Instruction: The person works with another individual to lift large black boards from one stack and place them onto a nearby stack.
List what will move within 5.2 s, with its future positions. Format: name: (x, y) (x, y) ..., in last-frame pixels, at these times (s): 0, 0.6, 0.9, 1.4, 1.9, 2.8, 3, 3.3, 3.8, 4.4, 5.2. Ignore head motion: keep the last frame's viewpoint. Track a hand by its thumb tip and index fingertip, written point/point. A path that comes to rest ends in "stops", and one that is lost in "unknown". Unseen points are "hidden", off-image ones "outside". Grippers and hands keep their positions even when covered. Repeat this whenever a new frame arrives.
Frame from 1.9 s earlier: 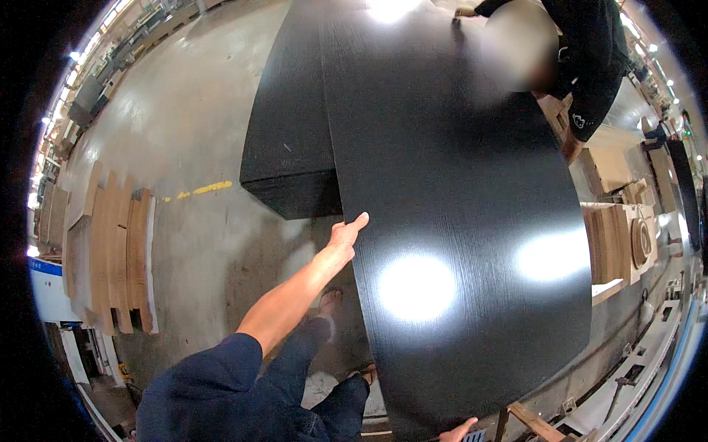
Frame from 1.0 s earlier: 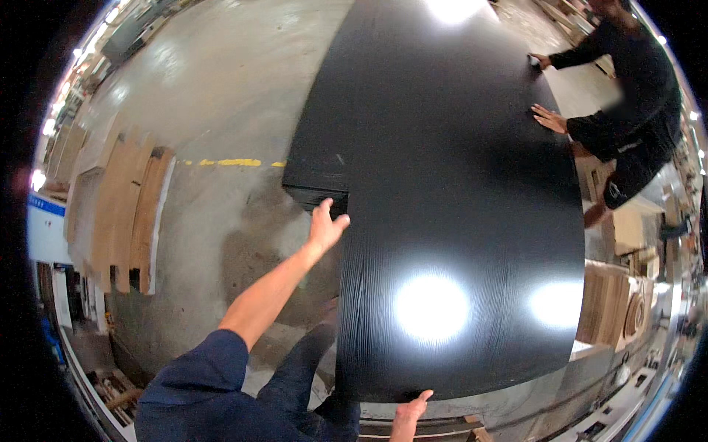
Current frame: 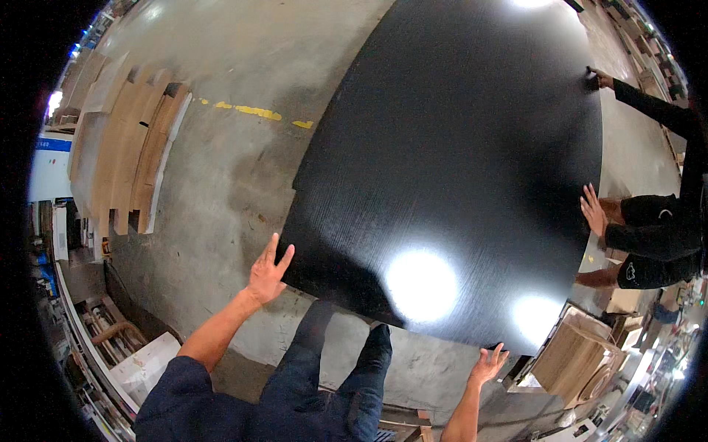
large black wood-grain board: (465, 144) (479, 153) (477, 170) (463, 181) (453, 182) (445, 200) (445, 204) (441, 202) (457, 169) (463, 144) (463, 144)
large black wood-grain board: hidden hidden hidden hidden hidden hidden hidden hidden hidden (560, 430) outside
left hand: (281, 282)/(291, 246) (276, 194)/(298, 153) (272, 180)/(294, 141) (270, 176)/(292, 137) (286, 185)/(299, 137) (284, 184)/(298, 141) (278, 183)/(293, 143) (283, 177)/(301, 140) (296, 185)/(306, 146) (306, 295)/(300, 285) outside
right hand: (482, 346)/(501, 343) (505, 283)/(529, 275) (543, 291)/(564, 281) (544, 281)/(567, 270) (547, 284)/(571, 269) (553, 290)/(574, 274) (552, 289)/(573, 273) (555, 287)/(577, 272) (554, 281)/(571, 266) (390, 408)/(401, 404) outside

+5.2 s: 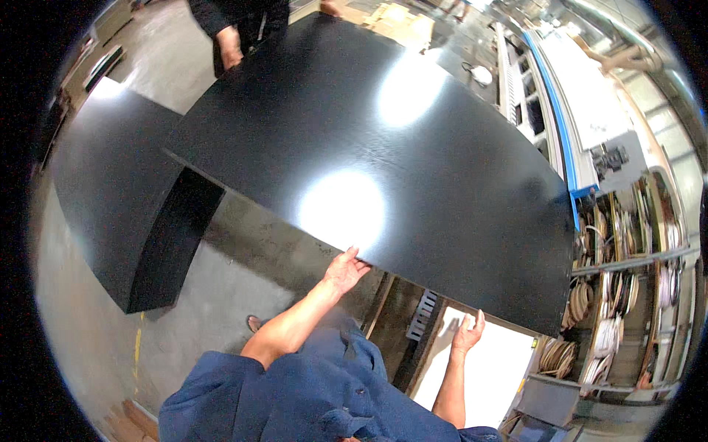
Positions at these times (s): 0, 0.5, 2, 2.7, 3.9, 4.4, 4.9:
large black wood-grain board: (382, 166) (397, 180) (249, 179) (147, 230) (154, 206) (157, 200) (153, 192)
left hand: (353, 246)/(361, 244) (342, 288)/(351, 289) (201, 279)/(208, 275) (166, 324)/(171, 329) (136, 324)/(120, 311) stops
right hand: (468, 316)/(479, 312) (469, 340)/(479, 346) (435, 254)/(432, 258) (218, 260)/(217, 265) (232, 127)/(230, 117) (228, 128)/(228, 114) (226, 129)/(227, 115)

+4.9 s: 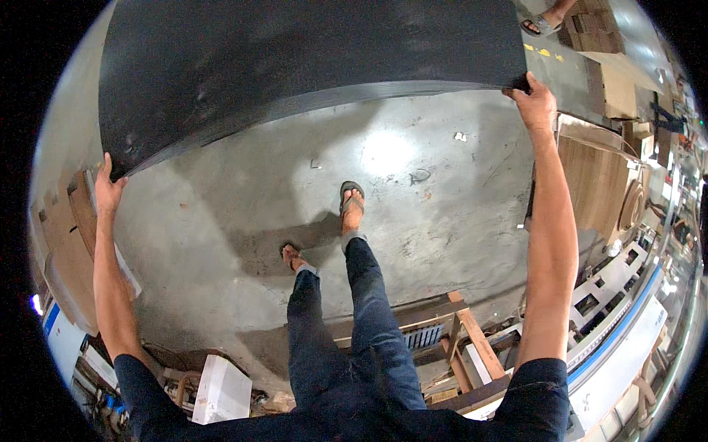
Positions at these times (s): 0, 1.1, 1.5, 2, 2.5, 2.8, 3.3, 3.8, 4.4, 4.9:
large black wood-grain board: (310, 33) outside hidden hidden hidden hidden hidden hidden hidden hidden
large black wood-grain board: hidden hidden (626, 357) (626, 357) (626, 357) (626, 357) (626, 357) (626, 357) (626, 357) (573, 361)
left hand: (119, 176)/(108, 148) (115, 170)/(105, 175) (265, 252)/(247, 230) (231, 249)/(229, 255) (314, 276)/(311, 274) (307, 284)/(302, 289) (326, 299)/(323, 300) (305, 324)/(303, 323) (352, 352)/(350, 343) (459, 372)/(458, 355)
right hand: (513, 90)/(532, 75) (507, 74)/(506, 77) (407, 274)/(416, 263) (390, 360)/(381, 362) (457, 344)/(454, 339) (468, 342)/(468, 337) (485, 344)/(486, 339) (530, 353)/(524, 348) (532, 369)/(528, 353) (504, 368)/(504, 363)

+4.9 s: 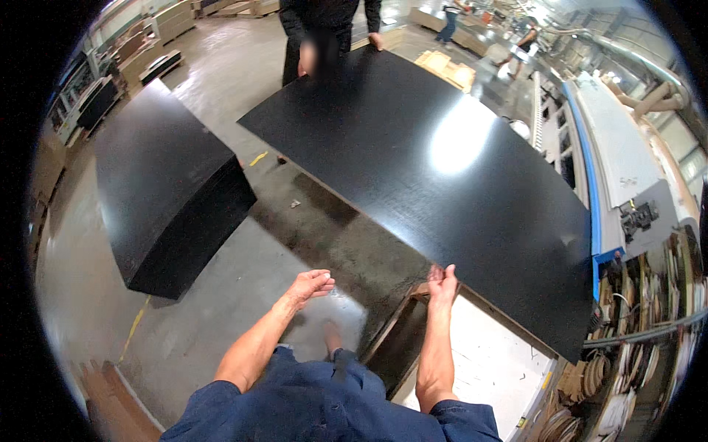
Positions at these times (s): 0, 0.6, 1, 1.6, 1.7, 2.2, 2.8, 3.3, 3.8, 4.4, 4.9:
large black wood-grain board: (431, 171) (388, 188) (342, 195) (218, 229) (197, 226) (202, 234) (158, 202) (122, 219) (125, 207) (140, 184) (152, 177)
left hand: (326, 276)/(327, 274) (365, 288)/(375, 290) (339, 332)/(348, 334) (215, 330)/(226, 330) (204, 323)/(213, 323) (230, 331)/(243, 330) (186, 290)/(188, 291) (173, 322)/(155, 314) (157, 317)/(142, 301) (142, 304)/(131, 287) (135, 304)/(126, 287)
right hand: (453, 266)/(446, 263) (427, 331)/(417, 327) (392, 372)/(375, 376) (430, 399)/(445, 401) (442, 405)/(454, 410) (469, 386)/(475, 396) (352, 326)/(353, 331) (222, 303)/(222, 308) (243, 227)/(254, 208) (250, 172)/(249, 153) (245, 171)/(247, 149)

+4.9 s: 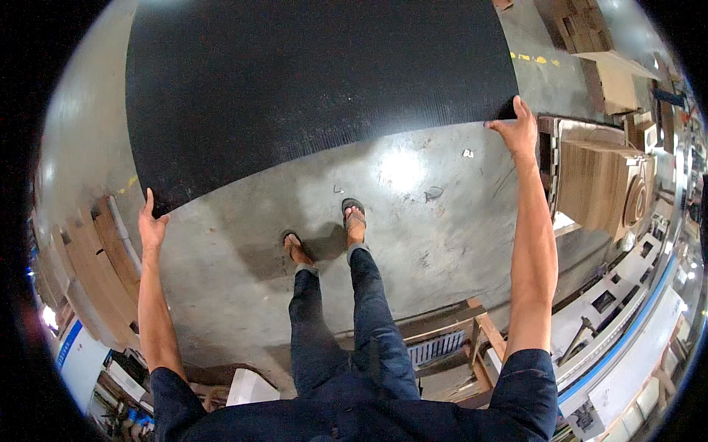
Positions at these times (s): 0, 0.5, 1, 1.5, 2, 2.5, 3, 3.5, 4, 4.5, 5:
large black wood-grain board: (315, 50) (332, 73) (299, 109) (300, 19) stops
left hand: (164, 218)/(150, 187) (161, 215)/(147, 185) (159, 219)/(146, 189) (219, 207)/(189, 186) (272, 305)/(273, 309) (317, 269)/(316, 267) outside unknown
right hand: (490, 126)/(519, 98) (489, 121)/(519, 97) (491, 120)/(519, 97) (422, 179)/(444, 153) (419, 375)/(413, 375) (459, 343)/(457, 338) (466, 354)/(461, 356) (460, 340)/(455, 339) (465, 347)/(465, 342) (526, 347)/(520, 340) (529, 371)/(525, 363)

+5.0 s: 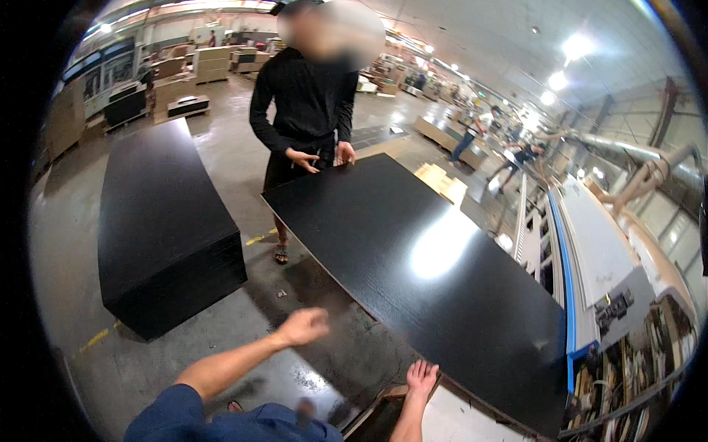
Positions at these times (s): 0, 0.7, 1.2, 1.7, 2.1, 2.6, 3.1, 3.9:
large black wood-grain board: (426, 265) (358, 262) (291, 280) (206, 269) (150, 296) (135, 293) (102, 244) (92, 222)
left hand: (325, 330)/(325, 316) (344, 375)/(350, 375) (312, 413)/(319, 416) (198, 381)/(209, 382) (192, 397)/(203, 401) (206, 358)/(214, 359) (171, 344)/(174, 344) (155, 380)/(137, 357)
right hand: (441, 367)/(429, 367) (419, 417)/(411, 411) outside outside outside (418, 437)/(418, 440) (287, 393)/(281, 395) (266, 331)/(263, 336)

